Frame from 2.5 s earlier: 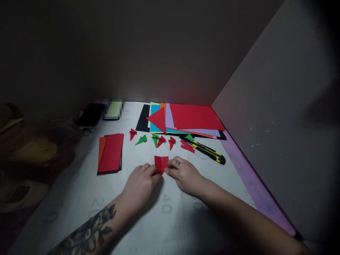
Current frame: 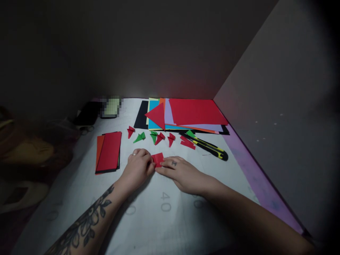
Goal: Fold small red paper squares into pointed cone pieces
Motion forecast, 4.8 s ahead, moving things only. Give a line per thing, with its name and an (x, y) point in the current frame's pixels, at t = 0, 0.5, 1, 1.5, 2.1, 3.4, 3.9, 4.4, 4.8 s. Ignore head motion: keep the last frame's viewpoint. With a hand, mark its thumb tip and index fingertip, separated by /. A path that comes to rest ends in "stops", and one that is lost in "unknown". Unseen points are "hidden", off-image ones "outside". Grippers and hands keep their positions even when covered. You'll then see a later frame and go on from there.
small red paper square: (158, 159) (158, 160) (158, 160) (157, 161) (156, 161) (154, 161) (155, 166) (155, 161) (155, 163)
left hand: (153, 162)/(152, 165) (153, 161)/(152, 165) (152, 162)/(151, 163) (151, 162)/(150, 157) (145, 165)/(149, 166) (150, 181)/(156, 172) unknown
right hand: (171, 174)/(156, 171) (171, 175)/(156, 172) (172, 176)/(156, 173) (171, 177)/(156, 173) (167, 182)/(156, 175) (165, 179)/(154, 173) (159, 182)/(156, 175) (165, 178)/(159, 171) (164, 177)/(155, 170)

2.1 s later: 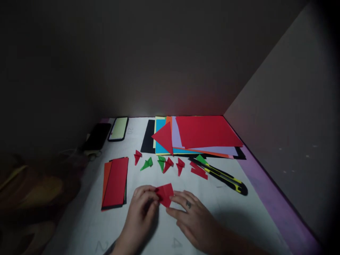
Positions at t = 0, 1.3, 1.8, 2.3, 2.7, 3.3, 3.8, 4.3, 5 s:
small red paper square: (165, 194) (163, 192) (163, 194) (164, 192) (164, 199) (163, 203) (164, 223) (158, 212) (168, 234)
left hand: (154, 200)/(158, 201) (159, 217)/(166, 205) unknown
right hand: (179, 222)/(166, 213) (175, 218)/(163, 210) (169, 215)/(165, 206) (176, 218)/(169, 207) (175, 218)/(165, 208) (175, 230)/(167, 224) (175, 243)/(164, 237) (169, 242)/(161, 232) (169, 239)/(168, 217)

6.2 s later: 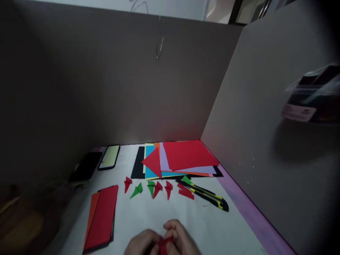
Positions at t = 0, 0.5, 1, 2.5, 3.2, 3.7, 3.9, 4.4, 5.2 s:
small red paper square: (165, 245) (159, 223) (156, 232) (167, 230) (165, 234) (165, 231) (166, 231) (162, 234) (163, 236)
left hand: (158, 238)/(161, 244) (152, 229)/(154, 230) (152, 235)/(150, 220) (160, 244)/(161, 238) (157, 248)/(156, 248) (158, 244)/(152, 242) (157, 244)/(150, 235) (156, 242)/(155, 237) (157, 243)/(157, 239)
right hand: (164, 240)/(162, 224) (161, 229)/(162, 216) (169, 235)/(156, 237) (167, 241)/(168, 236) (166, 238)/(172, 235) (167, 233)/(174, 231) (169, 231)/(176, 229) (166, 239)/(170, 235) (166, 237)/(174, 236)

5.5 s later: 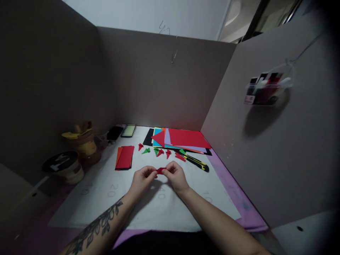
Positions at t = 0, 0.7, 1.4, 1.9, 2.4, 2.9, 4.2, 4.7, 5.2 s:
left hand: (157, 172)/(157, 173) (158, 171)/(156, 172) (157, 172)/(155, 172) (155, 171)/(154, 172) (157, 171)/(158, 173) (151, 167)/(152, 170) (159, 174)/(160, 173) (157, 171)/(157, 169) (158, 170)/(160, 166)
right hand: (162, 169)/(167, 171) (162, 171)/(167, 173) (162, 173)/(163, 164) (166, 168)/(165, 172) (164, 168)/(164, 173) (163, 173)/(163, 177) (167, 165)/(168, 170) (169, 166)/(169, 169) (163, 171)/(162, 171)

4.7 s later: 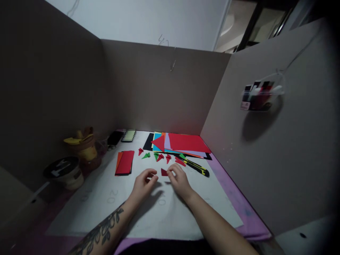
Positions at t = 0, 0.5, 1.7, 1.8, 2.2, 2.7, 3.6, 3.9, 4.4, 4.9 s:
small red paper square: (165, 172) (159, 175) (162, 174) (163, 174) (162, 174) (163, 174) (158, 172) (154, 170) (158, 178) (154, 176)
left hand: (158, 176)/(157, 174) (159, 175)/(160, 171) (159, 177)/(161, 173) (159, 176)/(161, 173) (158, 176)/(160, 172) (158, 177)/(161, 172) (155, 177)/(152, 172) (152, 175)/(147, 168) (154, 189)/(163, 184) (150, 188)/(157, 184)
right hand: (169, 171)/(169, 175) (164, 177)/(163, 177) (165, 175)/(163, 168) (164, 176)/(163, 168) (165, 175)/(163, 170) (164, 175)/(163, 169) (159, 185)/(157, 175) (156, 178)/(152, 179) (162, 180)/(159, 181) (157, 180)/(156, 181)

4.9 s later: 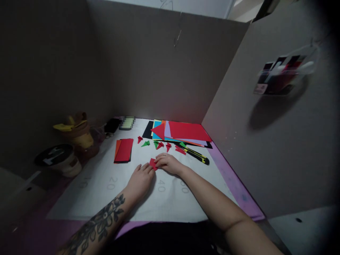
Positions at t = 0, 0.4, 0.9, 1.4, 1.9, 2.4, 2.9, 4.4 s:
left hand: (149, 176)/(156, 171) (152, 179)/(157, 175) (151, 179)/(157, 178) (152, 179)/(157, 177) (154, 178)/(157, 174) (154, 179)/(156, 177) (152, 179)/(156, 176) (156, 182)/(160, 179)
right hand: (156, 168)/(155, 168) (158, 163)/(157, 165) (158, 162)/(158, 164) (157, 161)/(158, 163) (157, 160)/(158, 162) (157, 159)/(158, 162) (157, 159)/(157, 161) (161, 168)/(155, 170)

